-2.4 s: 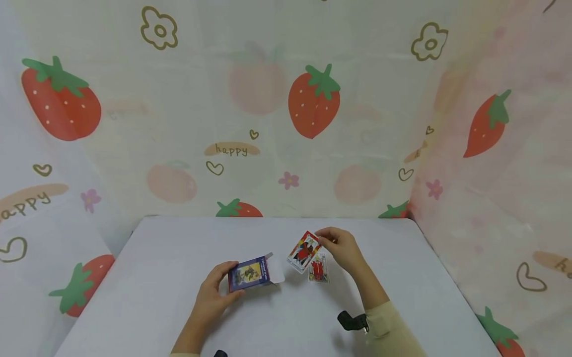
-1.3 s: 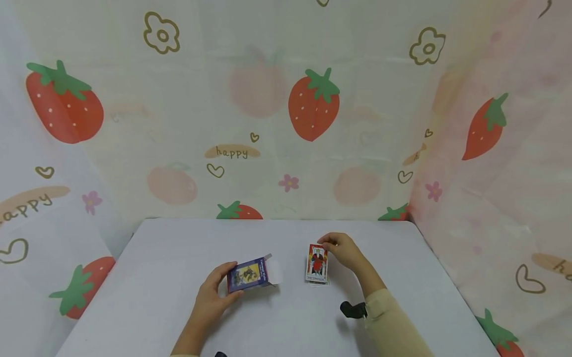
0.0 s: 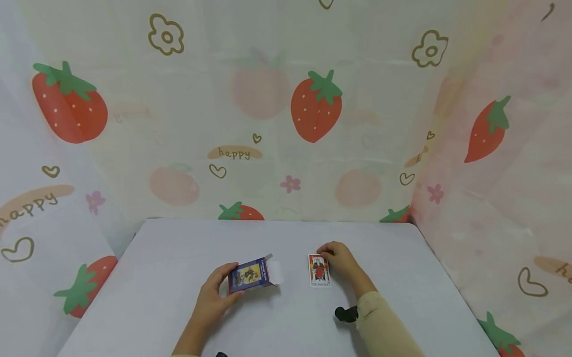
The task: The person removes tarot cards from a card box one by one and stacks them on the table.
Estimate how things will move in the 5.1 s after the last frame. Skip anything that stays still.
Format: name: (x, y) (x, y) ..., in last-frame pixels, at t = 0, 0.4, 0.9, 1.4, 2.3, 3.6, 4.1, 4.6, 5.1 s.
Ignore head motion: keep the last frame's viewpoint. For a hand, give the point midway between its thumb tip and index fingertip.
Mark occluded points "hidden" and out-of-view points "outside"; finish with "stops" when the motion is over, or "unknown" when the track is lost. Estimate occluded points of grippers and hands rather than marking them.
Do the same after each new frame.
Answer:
right hand: (314, 248) (314, 249) (315, 247) (314, 246) (304, 249) (280, 261) (273, 264) stops

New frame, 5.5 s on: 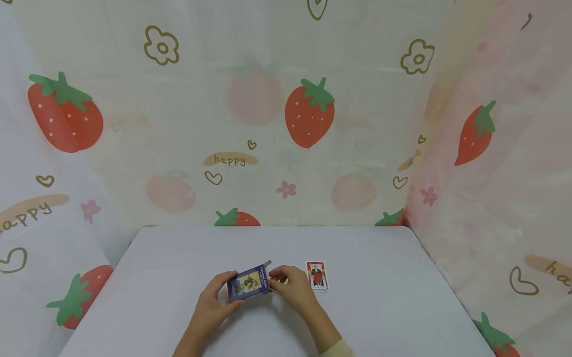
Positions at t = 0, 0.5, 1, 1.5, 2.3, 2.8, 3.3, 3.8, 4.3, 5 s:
tarot card with yellow rainbow: hidden hidden (272, 277) (274, 276) (277, 272) (280, 271) (285, 269) (291, 265) (301, 263) (310, 264)
right hand: (267, 271) (269, 272) (271, 269) (276, 266) (285, 258) (292, 255) (298, 252) (304, 248) (310, 244) (313, 242)

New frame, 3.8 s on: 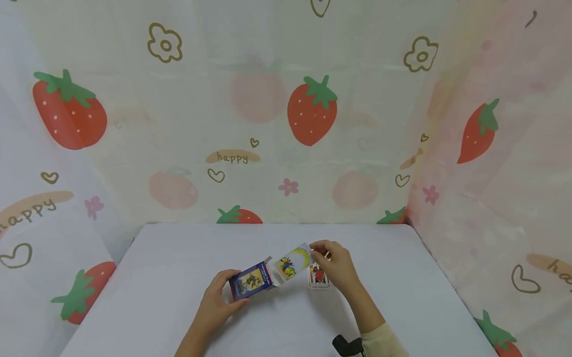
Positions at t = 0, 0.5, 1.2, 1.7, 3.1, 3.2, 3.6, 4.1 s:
tarot card with yellow rainbow: (293, 263) (303, 261) (312, 262) (315, 267) (318, 269) stops

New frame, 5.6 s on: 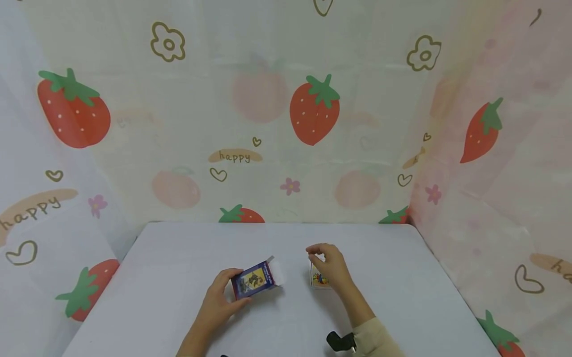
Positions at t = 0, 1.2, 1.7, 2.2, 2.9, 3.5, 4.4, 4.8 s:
right hand: (303, 248) (279, 270) (277, 274) (277, 276) (278, 276) (284, 273) (290, 269) (295, 266)

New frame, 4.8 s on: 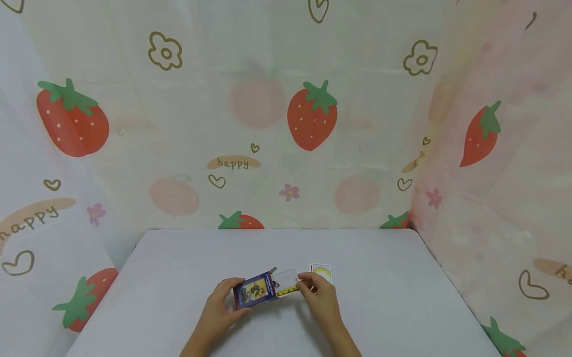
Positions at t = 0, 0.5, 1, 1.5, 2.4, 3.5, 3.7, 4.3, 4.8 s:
white tarot card with yellow coins: (285, 283) (288, 281) (290, 277) (295, 272) (309, 265) (316, 271) (318, 272) stops
right hand: (294, 273) (299, 270) (303, 263) (308, 255) (316, 244) (316, 245) (317, 247) (317, 250) (316, 253)

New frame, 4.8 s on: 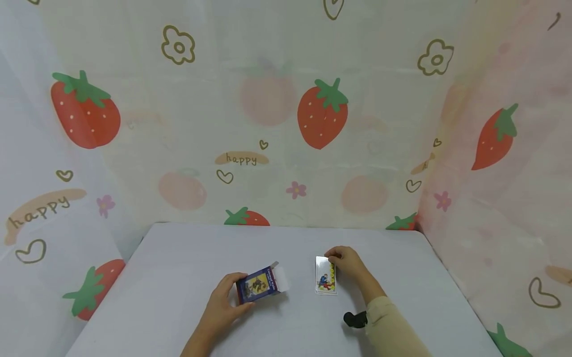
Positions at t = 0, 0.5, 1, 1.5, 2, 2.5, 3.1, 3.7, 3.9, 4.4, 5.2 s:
right hand: (322, 252) (321, 253) (320, 254) (320, 256) (320, 253) (318, 249) (313, 253) (305, 256) (301, 258) (291, 264) (278, 273)

